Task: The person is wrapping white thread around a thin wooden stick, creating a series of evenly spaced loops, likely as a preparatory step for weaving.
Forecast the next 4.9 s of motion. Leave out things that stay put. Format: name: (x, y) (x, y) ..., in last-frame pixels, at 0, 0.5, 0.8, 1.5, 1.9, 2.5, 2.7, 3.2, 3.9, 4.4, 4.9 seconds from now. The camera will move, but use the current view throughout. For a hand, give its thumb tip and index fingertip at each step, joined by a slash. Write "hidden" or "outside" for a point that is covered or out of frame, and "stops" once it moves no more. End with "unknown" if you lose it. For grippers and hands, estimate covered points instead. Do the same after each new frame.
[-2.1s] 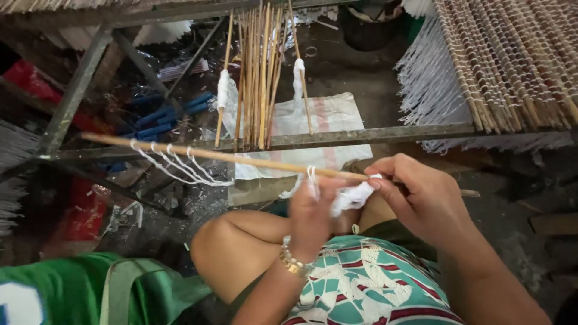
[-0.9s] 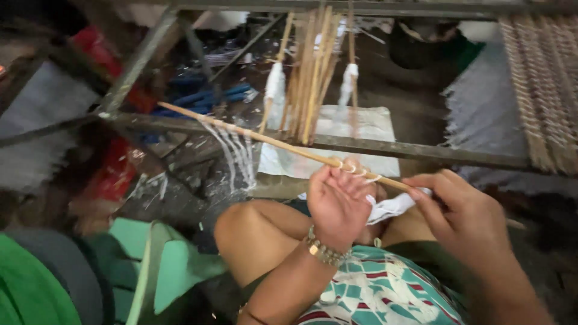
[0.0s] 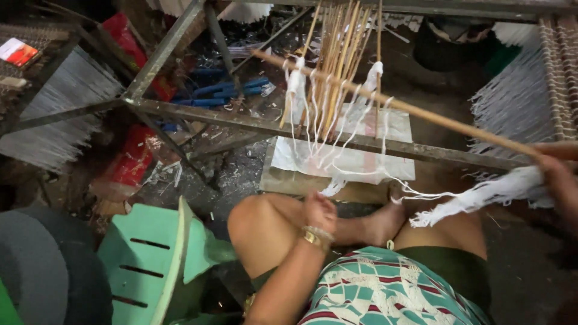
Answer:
wooden stick with thread loops: (429, 116) (353, 152) (326, 147) (296, 138) (294, 137) (287, 136) (291, 136) (286, 144) (312, 141) (304, 136) (354, 137)
small white thread bundle: (483, 194) (418, 213) (428, 204) (429, 207) (414, 212) (426, 210) (421, 210) (431, 202) (410, 206) (413, 206) (434, 198)
left hand: (316, 189)/(320, 195) (390, 173)/(402, 180) (423, 204)/(425, 202) (415, 203)/(420, 204) (382, 179)/(392, 177) (423, 202)/(426, 202) (413, 193)/(419, 197) (430, 202)/(411, 222) (358, 167)/(362, 168) (338, 150)/(343, 171) (313, 146)/(327, 165)
right hand: (542, 154)/(530, 151) (465, 200)/(459, 191) (451, 200)/(445, 191) (448, 196)/(442, 197) (439, 199)/(456, 206) (434, 197)/(449, 200) (437, 195)/(455, 200) (429, 198)/(445, 198) (454, 193)/(461, 194) (439, 188)/(446, 188) (481, 179)/(489, 179)

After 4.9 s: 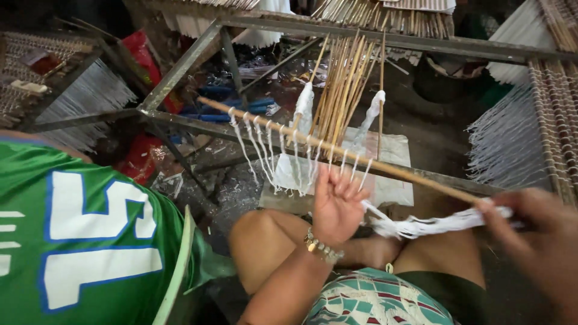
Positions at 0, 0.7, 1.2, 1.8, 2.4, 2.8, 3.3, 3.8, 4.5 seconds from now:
wooden stick with thread loops: (361, 160) (322, 155) (304, 138) (301, 136) (290, 140) (285, 137) (292, 150) (299, 148) (303, 147)
small white thread bundle: (438, 223) (442, 222) (433, 227) (453, 222) (450, 224) (439, 235) (419, 236) (422, 226) (415, 232)
left hand: (322, 166)/(335, 185) (428, 203)/(440, 203) (395, 187)/(409, 198) (444, 223)/(441, 217) (432, 222)/(422, 195) (446, 227)/(453, 226) (394, 200)/(396, 201) (378, 193)/(380, 197) (330, 170)/(343, 182)
right hand: (483, 208)/(490, 208) (474, 221)/(470, 218) (461, 217)/(469, 208) (470, 213)/(462, 209) (472, 215)/(455, 211) (450, 225)/(453, 210) (458, 221)/(453, 213) (463, 223)/(455, 212) (452, 221)/(448, 216)

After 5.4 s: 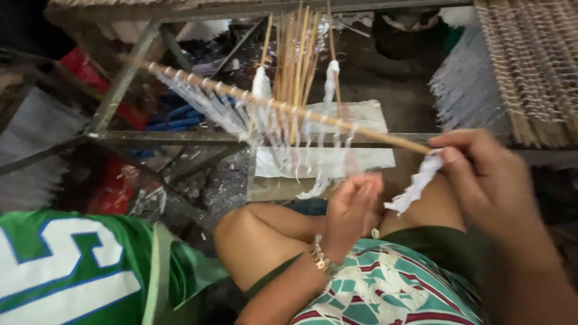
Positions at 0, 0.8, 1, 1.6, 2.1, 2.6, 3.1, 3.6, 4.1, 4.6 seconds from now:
wooden stick with thread loops: (284, 108) (261, 130) (253, 139) (262, 140) (251, 135) (251, 132) (241, 127) (243, 130) (285, 103) outside
small white thread bundle: (415, 185) (389, 193) (394, 184) (379, 156) (412, 141) stops
left hand: (369, 187)/(379, 182) (378, 176)/(382, 176) (367, 176)/(373, 165) (322, 184)/(335, 182) (365, 172)/(377, 171) (378, 181)/(382, 181) (370, 172)/(374, 174) (360, 174)/(372, 188) (347, 167)/(359, 192) (356, 232)/(352, 239)
right hand: (449, 153)/(435, 144) (411, 177)/(402, 166) (406, 176)/(392, 168) (431, 117)/(414, 116) (400, 186)/(382, 177) (397, 178)/(400, 166) (403, 179)/(403, 166) (405, 178)/(400, 167) (452, 166)/(420, 147) outside

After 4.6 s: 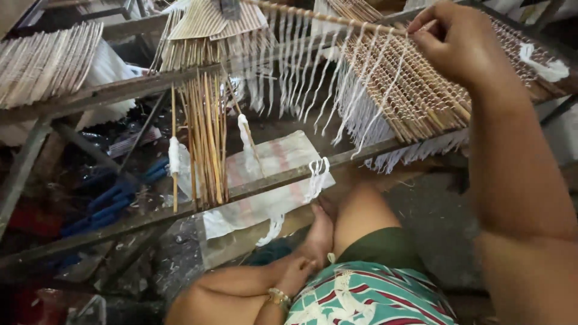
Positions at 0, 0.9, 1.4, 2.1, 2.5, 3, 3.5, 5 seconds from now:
wooden stick with thread loops: (321, 17) (357, 80) (364, 82) (357, 93) hidden hidden hidden hidden
wooden stick with thread loops: (243, 120) (243, 120) (243, 120) (243, 120) (243, 120) (243, 120) (258, 127) (264, 229)
small white thread bundle: (317, 176) (317, 176) (317, 176) (293, 170) (285, 211) (273, 233) (184, 289) hidden
thick white thread bundle: (245, 134) (245, 134) (245, 134) (245, 134) (245, 134) (245, 134) (247, 128) (300, 224)
left hand: (316, 261)/(314, 270) (316, 254)/(315, 262) (314, 256)/(315, 263) (274, 226)/(277, 225) (286, 241)/(281, 215) (281, 243)/(270, 248) (181, 254)/(182, 256) (186, 245)/(191, 236)
right hand: (417, 40)/(410, 37) (391, 135)/(383, 121) (395, 130)/(394, 124) (294, 163)/(285, 159) (302, 187)/(290, 177) (268, 172)/(264, 162) (343, 181)/(323, 152) (353, 212)/(351, 209)

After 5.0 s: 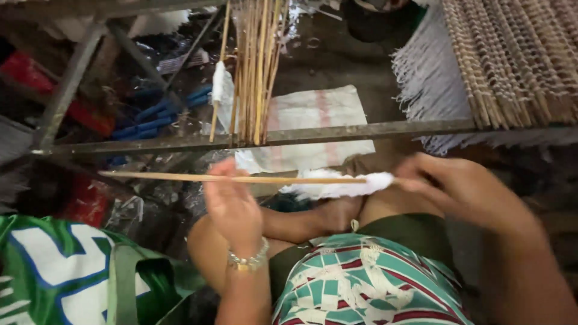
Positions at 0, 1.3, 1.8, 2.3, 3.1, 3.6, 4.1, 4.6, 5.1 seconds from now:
wooden stick with thread loops: (303, 181) (316, 170) (309, 170) (308, 166) (322, 163) (305, 161) (351, 152) (387, 78) (361, 152)
thick white thread bundle: (341, 185) (351, 191) (350, 189) (349, 188) (351, 188) (340, 187) (377, 180) (423, 142) (376, 169)
left hand: (223, 176)/(228, 168) (322, 176)/(333, 185) (330, 177)/(332, 183) (325, 177)/(335, 175) (282, 175)/(284, 173) (276, 161)/(282, 183) (227, 161)/(238, 170) (237, 168)/(254, 181) (370, 172)/(364, 160)
right hand: (404, 188)/(402, 184) (363, 176)/(370, 170) (363, 178)/(366, 171) (361, 176)/(369, 166) (363, 165)/(373, 162) (347, 169)/(355, 163) (396, 157)/(402, 154) (449, 106)/(457, 99) (393, 159)/(388, 151)

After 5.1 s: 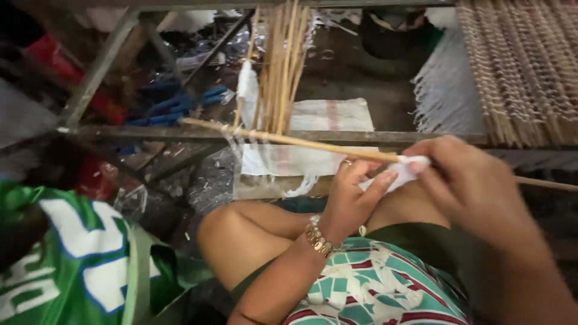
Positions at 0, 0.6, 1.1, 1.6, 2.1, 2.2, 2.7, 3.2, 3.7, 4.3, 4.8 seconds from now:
wooden stick with thread loops: (384, 157) (368, 165) (357, 164) (342, 167) (348, 168) (350, 168) (342, 169) (367, 164) (396, 120) (365, 173) (312, 160)
thick white thread bundle: (397, 174) (388, 193) (393, 185) (383, 198) (381, 198) (383, 201) (377, 199) (369, 193) (415, 184) (381, 205) (393, 190)
left hand: (389, 178)/(383, 167) (349, 168)/(358, 174) (392, 192)/(377, 186) (369, 181)/(378, 193) (352, 181)/(357, 175) (360, 187)/(364, 182) (332, 177)/(341, 192) (271, 155)/(281, 160) (281, 181)/(298, 196) (353, 167)/(370, 166) (386, 195)/(383, 186)
right hand: (416, 165)/(410, 159) (411, 174)/(410, 169) (403, 174)/(405, 169) (405, 176)/(404, 175) (392, 179)/(410, 177) (391, 178)/(411, 176) (400, 180)/(391, 170) (403, 173)/(403, 167) (454, 136)/(453, 127) (416, 191)/(411, 179) (405, 184)/(406, 173)

